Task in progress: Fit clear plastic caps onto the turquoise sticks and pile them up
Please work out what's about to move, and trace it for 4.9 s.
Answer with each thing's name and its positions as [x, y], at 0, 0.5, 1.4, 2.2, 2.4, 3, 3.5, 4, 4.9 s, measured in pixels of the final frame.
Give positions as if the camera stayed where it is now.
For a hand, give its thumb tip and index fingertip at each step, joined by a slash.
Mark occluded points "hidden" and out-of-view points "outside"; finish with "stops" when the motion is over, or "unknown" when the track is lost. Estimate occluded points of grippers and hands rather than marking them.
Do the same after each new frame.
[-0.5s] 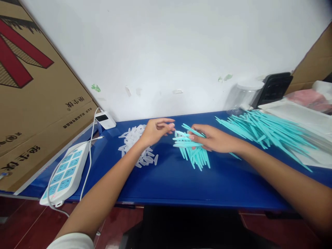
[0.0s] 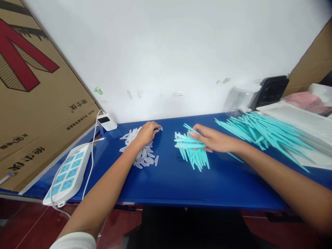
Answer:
clear plastic cap: [160, 128] [161, 127] [176, 128] [180, 134] [180, 134] hidden hidden hidden hidden
clear plastic cap: hidden hidden hidden hidden hidden hidden hidden [163, 134] [177, 132]
left hand: [159, 130]/[163, 128] [159, 130]/[160, 129] [176, 127]/[175, 125] [182, 133]/[178, 136] [182, 132]/[179, 137] [161, 129]/[165, 128] [158, 133]/[162, 129] [164, 132]/[163, 133] [178, 131]/[177, 133]

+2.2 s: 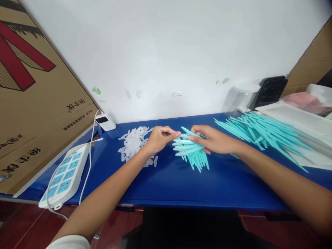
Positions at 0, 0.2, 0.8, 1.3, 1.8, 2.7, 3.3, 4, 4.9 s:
bunch of turquoise sticks: [191, 143] [192, 144] [192, 143] [192, 143] [192, 143] [192, 146] [189, 149] [192, 136] [181, 139]
clear plastic cap: hidden hidden hidden hidden [162, 134] [176, 133] [181, 138] hidden hidden
left hand: [181, 134]/[177, 137] [181, 133]/[178, 137] [160, 129]/[164, 128] [157, 133]/[161, 129] [164, 132]/[162, 134] [177, 132]/[176, 133] [185, 138]/[180, 141] [171, 120]/[178, 128] [189, 131]/[204, 133]
right hand: [187, 139]/[195, 140] [187, 140]/[195, 141] [190, 135]/[195, 138] [190, 136]/[194, 139] [190, 137]/[194, 139] [189, 141]/[194, 141] [186, 142]/[193, 144] [189, 129]/[191, 129] [184, 136]/[184, 116]

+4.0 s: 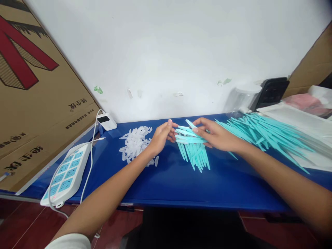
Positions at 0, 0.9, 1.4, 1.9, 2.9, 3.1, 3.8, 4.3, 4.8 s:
bunch of turquoise sticks: [193, 136] [182, 139] [171, 133] [172, 136] [175, 145] [177, 149] [181, 148] stops
pair of turquoise sticks: hidden [219, 167] [221, 163] [223, 144] [226, 147] [226, 147] [226, 148] [221, 140] [223, 130]
left hand: [173, 120]/[179, 128] [190, 131]/[206, 133] [174, 118]/[182, 130] [174, 119]/[179, 132] [178, 131]/[176, 132] [177, 129]/[176, 131] [190, 168]/[174, 168] [174, 139]/[166, 142] [174, 140]/[166, 143]
right hand: [190, 129]/[192, 129] [185, 136]/[185, 116] [190, 129]/[194, 108] [212, 105]/[209, 100] [203, 113]/[201, 109] unknown

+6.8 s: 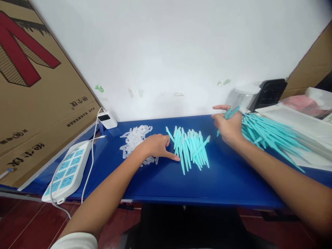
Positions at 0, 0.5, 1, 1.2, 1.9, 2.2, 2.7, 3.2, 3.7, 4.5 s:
pair of turquoise sticks: [227, 118] [215, 119] [214, 128] [207, 134] [204, 142] [204, 142] [202, 142] [201, 141] [204, 126] [181, 122]
left hand: [180, 161]/[167, 148] [178, 167]/[168, 149] [183, 170]/[169, 159] [189, 176]/[176, 160] [175, 138]/[171, 128] [180, 145]/[177, 131] [192, 176]/[181, 136] [197, 165]/[182, 141] [194, 174]/[183, 136] [194, 170]/[183, 137]
right hand: [212, 116]/[213, 109] [206, 123]/[202, 123] [200, 135]/[219, 142] [196, 144]/[214, 148] [195, 153]/[215, 156] [195, 154]/[214, 156] [192, 149]/[212, 154] [192, 147]/[211, 153] [193, 126]/[199, 136] [174, 123]/[177, 129]

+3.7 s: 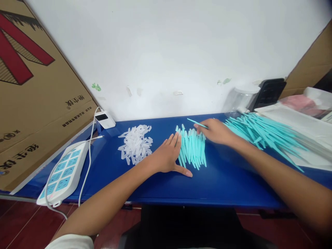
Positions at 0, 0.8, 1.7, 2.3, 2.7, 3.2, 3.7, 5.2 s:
pair of turquoise sticks: [203, 126] [181, 121] [187, 116] [193, 141] [199, 129] [184, 127] [199, 124] [202, 128]
left hand: [194, 175]/[183, 135] [194, 170]/[182, 137] [193, 172]/[182, 137] [184, 167]/[181, 144] [191, 174]/[182, 140] [188, 171]/[181, 139] [196, 172]/[185, 138] [153, 146]/[152, 140]
right hand: [193, 126]/[199, 136] [174, 123]/[177, 129] [181, 116]/[180, 122] [183, 152]/[181, 139] [190, 130]/[190, 134] [179, 128]/[181, 135] [191, 123]/[187, 127] [197, 128]/[202, 130]

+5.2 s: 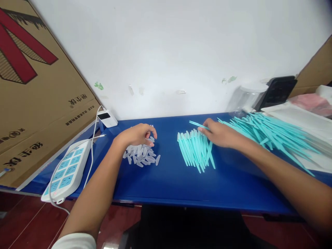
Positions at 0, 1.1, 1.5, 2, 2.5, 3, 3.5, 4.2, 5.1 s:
pair of turquoise sticks: [205, 127] [199, 125] [198, 126] [195, 129] stops
left hand: [155, 145]/[154, 140] [156, 141]/[150, 139] [159, 140]/[149, 135] [166, 131]/[159, 138] [167, 124]/[161, 129] [174, 127]/[165, 131] [175, 124]/[177, 130] [172, 123]/[174, 124] [175, 123]/[173, 129]
right hand: [200, 127]/[205, 130] [199, 125]/[200, 130] [198, 126]/[198, 131] [194, 129]/[194, 135] [193, 129]/[193, 135] [192, 129]/[192, 135] [190, 129]/[191, 136] [189, 130]/[192, 137] [193, 127]/[194, 128]

